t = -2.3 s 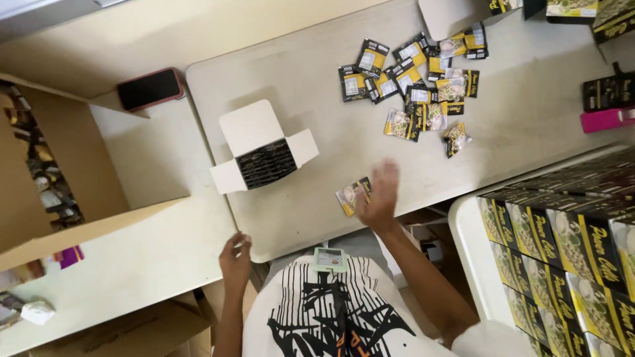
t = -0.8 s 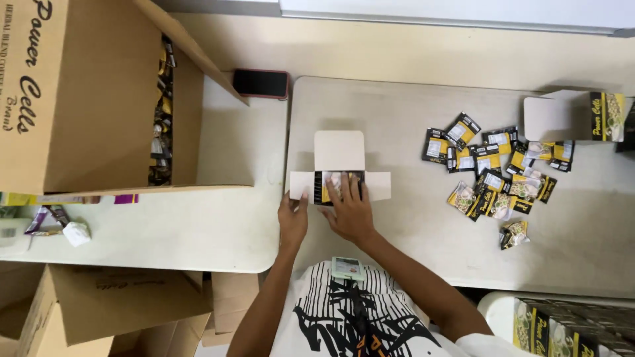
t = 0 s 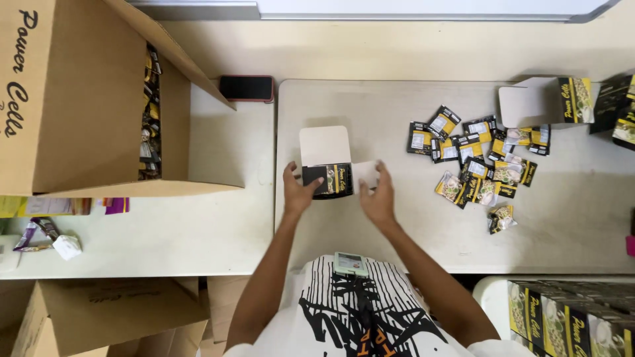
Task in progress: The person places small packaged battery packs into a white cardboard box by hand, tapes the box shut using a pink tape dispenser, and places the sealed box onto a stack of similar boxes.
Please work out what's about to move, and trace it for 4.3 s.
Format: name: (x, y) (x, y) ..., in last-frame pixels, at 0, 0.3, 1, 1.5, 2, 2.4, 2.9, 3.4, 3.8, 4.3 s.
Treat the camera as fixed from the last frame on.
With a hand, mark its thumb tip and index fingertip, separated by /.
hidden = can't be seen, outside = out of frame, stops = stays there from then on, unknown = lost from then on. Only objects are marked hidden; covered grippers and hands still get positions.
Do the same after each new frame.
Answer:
Power Cells box with white flaps: (327, 178) (335, 181) (328, 183) (324, 201) (325, 199) (312, 197) (317, 196) (304, 201) (306, 221) (314, 198)
left hand: (318, 178)/(291, 163) (324, 186)/(313, 171) (327, 202)/(320, 166) (317, 225)/(318, 205) (303, 232)/(318, 208) (296, 218)/(309, 204) (301, 217)/(312, 204) (329, 223)/(326, 193) (325, 237)/(321, 205) (344, 202)/(332, 176)
right hand: (361, 181)/(380, 161) (336, 225)/(335, 193) (337, 199)/(328, 165) (330, 222)/(320, 195) (323, 220)/(318, 191) (314, 223)/(321, 193) (339, 221)/(345, 196) (341, 234)/(329, 210) (359, 246)/(347, 223) (393, 262)/(394, 251)

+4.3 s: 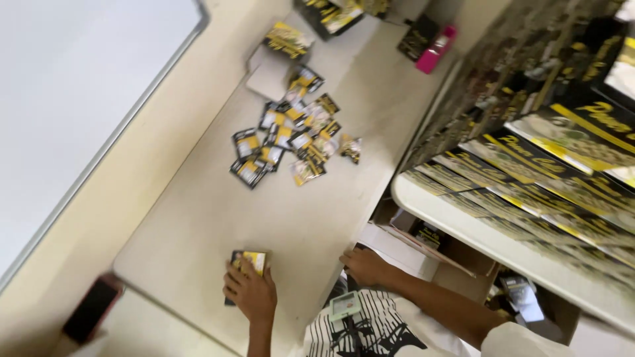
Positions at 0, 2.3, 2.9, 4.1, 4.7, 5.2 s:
Power Cells box with white flaps: (246, 275) (270, 209) (271, 218) (256, 262) (266, 240) (270, 237)
pink tape dispenser: (436, 50) (520, 77) (347, 167) (329, 229) (331, 218) (331, 218)
right hand: (349, 273)/(343, 262) (500, 86)/(498, 98) (353, 190)/(356, 176) (346, 241)/(350, 243) (348, 251)/(352, 254) (293, 248)/(298, 251)

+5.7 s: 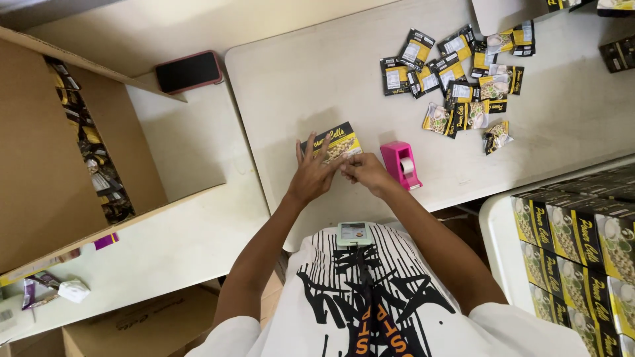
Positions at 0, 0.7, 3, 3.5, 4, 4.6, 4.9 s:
Power Cells box with white flaps: (332, 146) (333, 146) outside outside stops
Power Cells box with white flaps: (618, 54) (618, 54) (618, 54) (618, 54) outside (486, 138) (403, 151)
left hand: (334, 168)/(345, 156) (334, 171)/(342, 154) outside outside outside (467, 118)/(460, 111) (376, 146)/(360, 132)

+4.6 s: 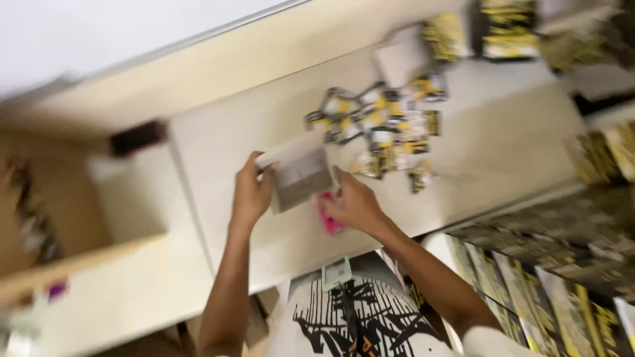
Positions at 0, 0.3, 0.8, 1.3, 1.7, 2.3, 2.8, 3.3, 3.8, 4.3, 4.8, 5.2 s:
pink tape dispenser: (328, 213) (328, 213) (328, 213) (333, 194) (386, 209) stops
Power Cells box with white flaps: (301, 177) (251, 195) (251, 196) (242, 197) (238, 196) (245, 146) (317, 89) (279, 115) (216, 143) (221, 134) stops
black and yellow sachet: (316, 126) (316, 126) (316, 126) (316, 126) (316, 126) (316, 126) (316, 126) (316, 126) (316, 126) (316, 126) (244, 220) (244, 221)
black and yellow sachet: hidden hidden hidden hidden hidden hidden hidden (372, 51) (292, 146) (301, 146) (249, 188) (249, 188)
black and yellow sachet: hidden (418, 115) (418, 115) (418, 115) (418, 115) (418, 115) (418, 115) (418, 115) (418, 115) (402, 118) (328, 155) (328, 155)
left hand: (273, 160)/(270, 155) (235, 185)/(220, 174) (238, 197)/(221, 186) (235, 208)/(220, 192) (235, 207)/(222, 192) (237, 176)/(227, 164) (350, 142)/(339, 121) (264, 162)/(246, 154) (214, 190)/(201, 188) (318, 179)/(308, 155) (279, 218)/(263, 202) (259, 226)/(243, 217)
right hand: (323, 195)/(339, 170) (289, 181)/(295, 185) (291, 180)/(300, 177) (332, 204)/(346, 191) (320, 204)/(330, 190) (373, 110)/(398, 106) (397, 88)/(411, 75) (351, 100)/(367, 82) (306, 187)/(307, 169) (367, 139)/(395, 125) (358, 169)/(365, 163) (402, 173)/(414, 163)

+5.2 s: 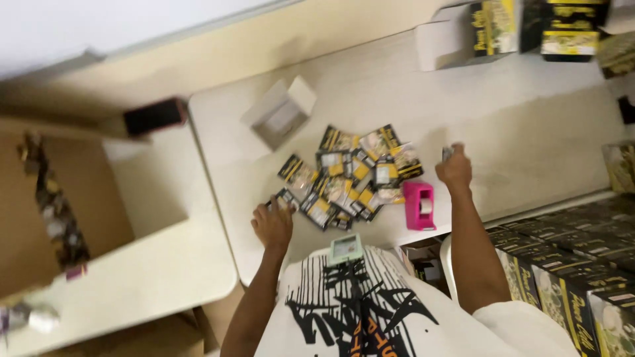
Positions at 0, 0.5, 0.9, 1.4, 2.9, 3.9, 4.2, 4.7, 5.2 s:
Power Cells box with white flaps: (279, 117) (279, 117) (279, 117) (279, 117) (279, 117) (289, 85) (291, 81) (288, 87) (295, 87)
black and yellow sachet: (284, 201) (268, 225) (268, 225) (268, 225) (266, 211) hidden hidden hidden hidden
black and yellow sachet: hidden (339, 209) (325, 210) (340, 206) (317, 211) hidden hidden hidden hidden
black and yellow sachet: (319, 210) (319, 192) (309, 199) (306, 192) stops
left hand: (291, 207)/(274, 197) (319, 197)/(313, 191) (311, 200)/(305, 197) (287, 177)/(293, 178) (282, 207)/(260, 188) (283, 115)/(289, 98) (288, 123)/(293, 103) (291, 127)/(293, 103) (289, 121)/(297, 108)
right hand: (439, 158)/(452, 148) (341, 169)/(343, 183) (331, 211)/(328, 199) (338, 202)/(338, 200) (320, 215)/(332, 195) (328, 89)/(313, 84) (327, 96)/(315, 93) (321, 113)/(308, 98) (319, 116)/(305, 105)

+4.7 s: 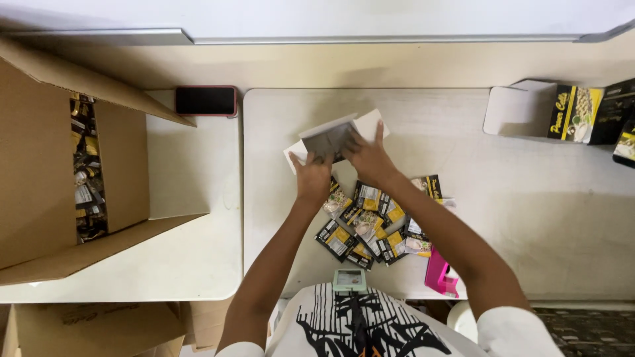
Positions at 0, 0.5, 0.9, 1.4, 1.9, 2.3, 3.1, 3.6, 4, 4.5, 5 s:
Power Cells box with white flaps: (331, 141) (340, 144) (341, 154) (341, 154) (341, 154) (341, 154) (346, 146) (339, 141) stops
black and yellow sachet: (336, 199) (336, 199) (331, 207) (302, 241) (291, 277) (292, 271) hidden hidden hidden hidden hidden
black and yellow sachet: (366, 225) (366, 225) (362, 230) (345, 247) (341, 252) (353, 236) hidden hidden hidden hidden hidden
black and yellow sachet: (336, 239) (336, 239) (336, 239) (336, 239) (336, 239) (336, 239) (336, 239) (325, 253) (305, 241) (301, 237) (307, 230)
black and yellow sachet: (370, 197) (370, 197) (370, 197) (370, 197) (370, 197) (370, 197) (370, 197) (374, 201) (337, 217) (339, 219) (347, 215)
left hand: (324, 174)/(329, 152) (324, 169)/(334, 158) (341, 215)/(341, 197) (304, 235)/(291, 216) (281, 296)/(296, 266) (288, 272)/(294, 256) (340, 181)/(332, 152) (326, 260)/(324, 240) (323, 252)/(314, 223) (303, 239)/(284, 219) (308, 228)/(297, 223)
right hand: (355, 164)/(344, 150) (356, 169)/(343, 158) (360, 235)/(363, 222) (341, 240)/(351, 216) (339, 251)/(346, 223) (359, 231)/(360, 230) (364, 169)/(354, 155) (369, 208)/(379, 191) (344, 221)/(349, 197) (336, 227)/(347, 201) (343, 227)/(341, 203)

